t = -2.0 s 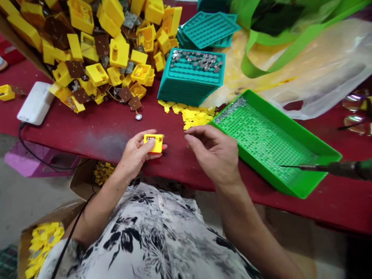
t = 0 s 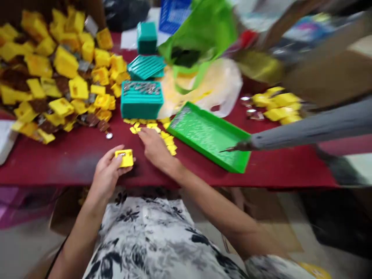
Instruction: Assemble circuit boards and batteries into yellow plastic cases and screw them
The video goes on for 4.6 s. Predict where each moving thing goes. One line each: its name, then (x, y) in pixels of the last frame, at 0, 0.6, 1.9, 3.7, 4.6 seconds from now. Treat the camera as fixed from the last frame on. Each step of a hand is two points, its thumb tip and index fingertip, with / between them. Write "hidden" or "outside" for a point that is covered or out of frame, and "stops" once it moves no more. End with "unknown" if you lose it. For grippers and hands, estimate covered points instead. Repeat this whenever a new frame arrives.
yellow plastic case with batteries: (124, 158) (124, 166) (131, 160) (148, 152) (161, 154)
bunch of small yellow battery covers: (157, 133) (149, 137) stops
small yellow battery cover: hidden (144, 153) (133, 156) (149, 150) (161, 152)
grey electric screwdriver: (314, 130) (314, 130) (314, 130) hidden (277, 99)
left hand: (126, 156)/(122, 148) (124, 162)/(123, 155) (134, 162)/(131, 147) (157, 156)/(145, 145) (171, 157)/(159, 147)
right hand: (145, 139)/(137, 136) (144, 154)/(142, 155) (133, 157)/(136, 161) unknown

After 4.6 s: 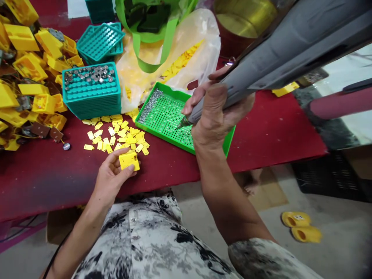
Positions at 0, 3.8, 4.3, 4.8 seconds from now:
grey electric screwdriver: (262, 68) (190, 138) stops
left hand: (138, 164)/(128, 151) (63, 231)/(73, 227) outside (6, 147)/outside

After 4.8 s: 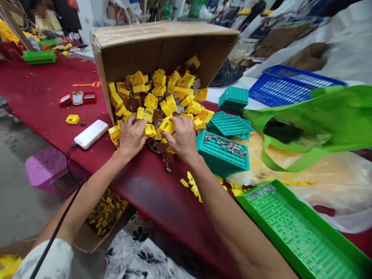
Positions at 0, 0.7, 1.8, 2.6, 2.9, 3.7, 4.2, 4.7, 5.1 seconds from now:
open yellow plastic case: (149, 130) (141, 131) (142, 127) (171, 186) (170, 187) (169, 190) (170, 196) (175, 198) (176, 198)
brown circuit board with wired buzzer: hidden (154, 133) (163, 116) (182, 197) (186, 192) (184, 191) (188, 194) (185, 190) (173, 186)
left hand: (145, 135)/(149, 122) (142, 138)/(138, 126) (145, 139)/(132, 119) (171, 197)/(168, 176) (169, 194)/(165, 178) (168, 201)/(166, 181) (162, 185)/(167, 186) (165, 189)/(178, 196) (167, 188)/(179, 195)
right hand: (162, 130)/(167, 120) (160, 131)/(161, 125) (168, 116)/(172, 119) (190, 206)/(187, 196) (204, 211)/(199, 212) (203, 208)/(198, 204) (202, 194)/(198, 196) (194, 172)/(191, 174) (201, 190)/(200, 193)

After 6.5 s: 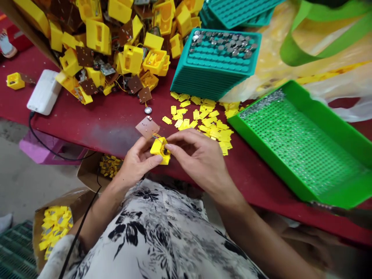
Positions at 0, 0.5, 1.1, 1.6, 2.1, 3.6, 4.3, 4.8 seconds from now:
open yellow plastic case: (160, 150) (165, 154) (149, 155) (157, 148) (162, 148) (163, 154) (166, 161) (165, 167)
brown circuit board with wired buzzer: (147, 128) (158, 132) (137, 133) (143, 128) (148, 128) (159, 136) (167, 140) (163, 145)
left hand: (166, 156)/(161, 138) (169, 165)/(167, 144) (149, 154)/(152, 130) (159, 152)/(156, 132) (165, 154)/(159, 133) (169, 158)/(170, 141) (176, 156)/(177, 147) (180, 173)/(178, 155)
right hand: (169, 143)/(165, 145) (174, 150)/(171, 147) (169, 147)/(167, 140) (170, 147)/(163, 144) (179, 142)/(175, 144) (178, 158)/(168, 162) (195, 153)/(188, 151) (188, 149)/(183, 149)

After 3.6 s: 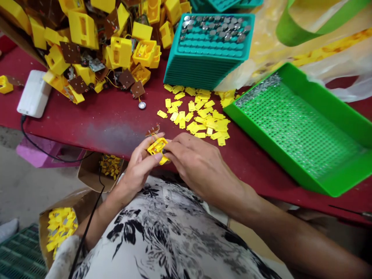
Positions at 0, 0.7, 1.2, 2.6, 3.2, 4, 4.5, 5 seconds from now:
open yellow plastic case: (159, 150) (162, 156) (161, 163) (129, 157) (146, 164) (156, 164) (157, 162) (159, 158)
brown circuit board with wired buzzer: (153, 132) (162, 135) (159, 139) (124, 171) (146, 180) (155, 182) (156, 180) (157, 173)
left hand: (165, 153)/(165, 136) (172, 150)/(173, 141) (176, 167)/(174, 149) (124, 153)/(138, 141) (152, 161)/(156, 147) (161, 161)/(167, 151) (165, 168)/(170, 150) (163, 161)/(165, 147)
right hand: (174, 152)/(165, 157) (191, 146)/(183, 145) (183, 142)/(179, 143) (132, 169)/(123, 170) (163, 180)/(147, 180) (173, 183)/(157, 185) (172, 179)/(158, 184) (169, 170)/(161, 175)

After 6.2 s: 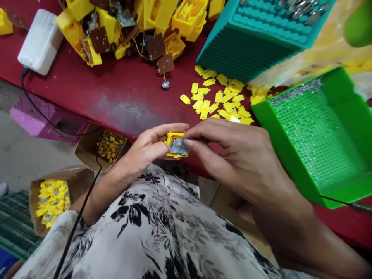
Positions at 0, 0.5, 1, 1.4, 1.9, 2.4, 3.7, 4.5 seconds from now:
left hand: (178, 150)/(191, 128) (181, 151)/(184, 126) (183, 148)/(186, 131) (185, 160)/(185, 132) (181, 156)/(182, 128) (185, 157)/(186, 128) (188, 156)/(191, 127) (182, 146)/(181, 126)
right hand: (187, 141)/(182, 146) (188, 142)/(174, 145) (186, 143)/(175, 138) (190, 147)/(178, 142) (188, 147)/(181, 144) (189, 144)/(178, 148) (194, 144)/(182, 151) (186, 143)/(179, 144)

